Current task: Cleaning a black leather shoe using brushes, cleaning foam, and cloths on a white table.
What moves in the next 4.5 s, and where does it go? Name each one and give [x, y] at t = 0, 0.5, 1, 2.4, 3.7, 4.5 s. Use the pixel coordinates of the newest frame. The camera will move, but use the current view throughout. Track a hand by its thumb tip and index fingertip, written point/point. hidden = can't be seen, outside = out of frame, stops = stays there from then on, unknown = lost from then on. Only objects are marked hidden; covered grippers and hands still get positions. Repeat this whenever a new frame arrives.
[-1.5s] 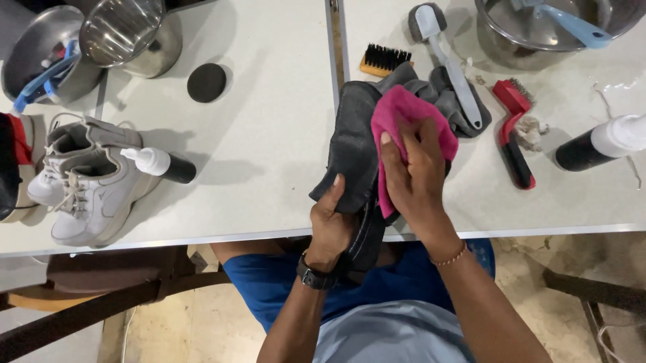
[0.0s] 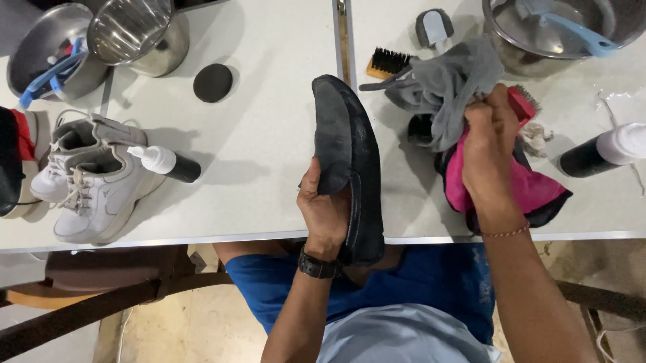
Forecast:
black leather loafer: [349, 166] [350, 165] [350, 165] [357, 172] [332, 167] [344, 170]
gray cloth: [444, 86] [402, 122] [402, 126] [382, 87] [387, 152] [443, 87]
left hand: [307, 161]/[331, 146] [321, 157]/[346, 141] [328, 163]/[349, 150] [334, 169]/[349, 152] [301, 163]/[326, 147] [302, 164]/[319, 149]
right hand: [469, 103]/[469, 116] [365, 152]/[391, 118] [373, 136]/[380, 133] [364, 101]/[367, 88] [351, 190]/[363, 166] [495, 62]/[476, 81]

